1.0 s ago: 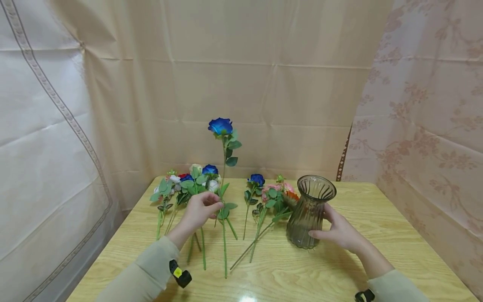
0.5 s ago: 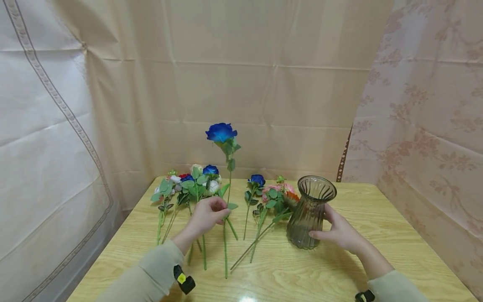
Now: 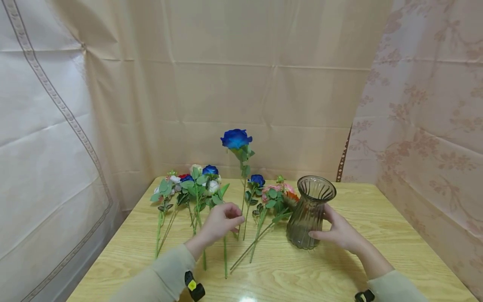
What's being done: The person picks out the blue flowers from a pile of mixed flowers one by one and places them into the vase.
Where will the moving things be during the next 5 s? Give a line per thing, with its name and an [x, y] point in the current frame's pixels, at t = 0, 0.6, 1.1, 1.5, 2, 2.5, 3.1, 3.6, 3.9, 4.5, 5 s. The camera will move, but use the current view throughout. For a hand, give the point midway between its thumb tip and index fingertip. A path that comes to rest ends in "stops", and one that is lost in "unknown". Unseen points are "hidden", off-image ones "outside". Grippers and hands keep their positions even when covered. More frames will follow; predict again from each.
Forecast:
blue rose with leafy stem: [241, 156] [243, 157] [242, 154] [240, 152] [239, 153] [242, 154] [245, 153] [247, 153] [249, 154] [257, 159] [259, 162]
left hand: [244, 218] [246, 220] [243, 218] [240, 216] [238, 217] [239, 218] [242, 218] [244, 220] [246, 220] [250, 225] [252, 229]
right hand: [311, 216] [311, 215] [319, 209] [333, 198] [338, 191] [317, 192] [283, 188] [269, 188] [263, 189] [257, 194] [257, 197]

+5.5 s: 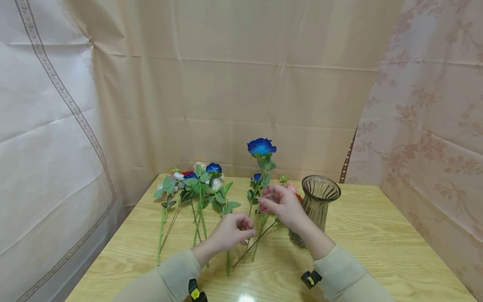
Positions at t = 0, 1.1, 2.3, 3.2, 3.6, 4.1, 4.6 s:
blue rose with leafy stem: [263, 163] [280, 142] [349, 108] [391, 95] [388, 96] [381, 102] [362, 116]
left hand: [255, 231] [251, 212] [266, 195] [280, 185] [286, 177] [289, 176] [291, 183]
right hand: [261, 198] [274, 180] [327, 146] [362, 130] [363, 130] [358, 137] [348, 149]

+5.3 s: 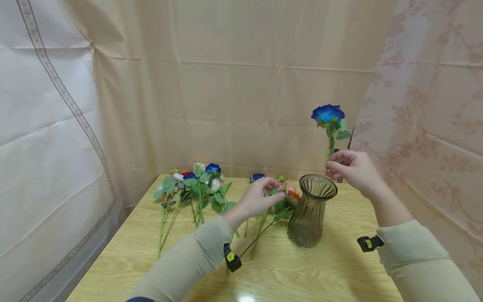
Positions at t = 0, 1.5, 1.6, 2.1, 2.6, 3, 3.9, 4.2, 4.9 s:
blue rose with leafy stem: [332, 131] [311, 162] stops
left hand: [284, 191] [276, 201] [275, 201] [274, 195] [271, 189] [268, 188] [259, 191] [256, 191] [248, 183]
right hand: [328, 163] [320, 178] [320, 178] [331, 165] [334, 154] [332, 154] [329, 170] [328, 176] [324, 188]

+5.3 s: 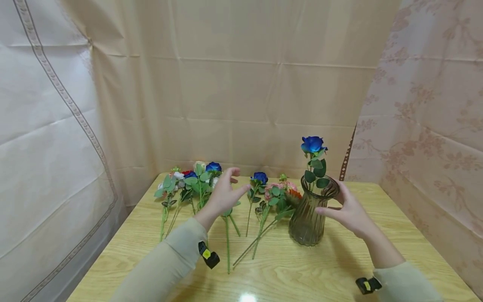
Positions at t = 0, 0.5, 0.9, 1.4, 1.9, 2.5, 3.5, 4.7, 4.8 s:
blue rose with leafy stem: [256, 188] [256, 188] [256, 188] [256, 188] [256, 188] [256, 188] [257, 186] [255, 153] [256, 151]
left hand: [247, 177] [248, 181] [250, 186] [251, 191] [251, 199] [252, 216] [247, 217] [250, 192] [251, 190]
right hand: [322, 192] [319, 197] [317, 201] [316, 202] unknown

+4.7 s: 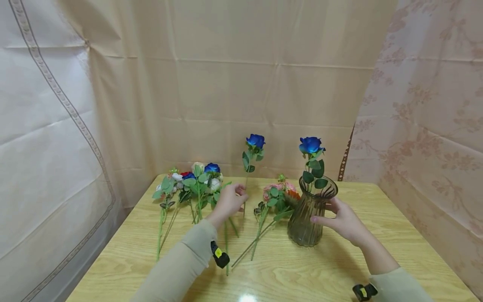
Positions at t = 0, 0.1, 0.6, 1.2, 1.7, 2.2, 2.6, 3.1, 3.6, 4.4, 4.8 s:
blue rose with leafy stem: [252, 154] [253, 152] [255, 146] [255, 149] [255, 154] [254, 161] [254, 162] [254, 162] [255, 163] [257, 165] [259, 165]
left hand: [249, 193] [249, 191] [251, 189] [249, 195] [249, 202] [247, 209] [248, 211] [248, 211] stops
right hand: [314, 203] [314, 203] [315, 204] [314, 204] [314, 204] [315, 203] [315, 203] [320, 201] [337, 188] [322, 191] [298, 195]

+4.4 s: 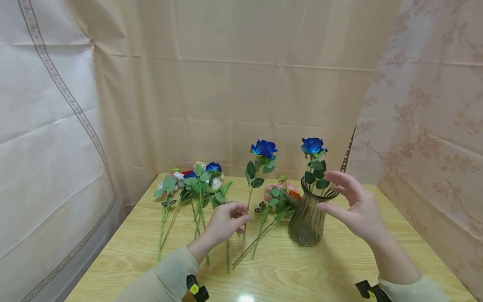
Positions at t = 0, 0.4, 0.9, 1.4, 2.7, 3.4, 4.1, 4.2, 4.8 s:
blue rose with leafy stem: [260, 164] [261, 165] [260, 163] [264, 165] [271, 173] [278, 166] [310, 143] [315, 140] [338, 126]
left hand: [251, 214] [253, 213] [254, 215] [258, 216] [264, 225] [262, 215] [266, 203] [267, 201] [274, 192]
right hand: [324, 191] [300, 195] [278, 198] [268, 197] [264, 197] [269, 190] [295, 168] [299, 165] [318, 153]

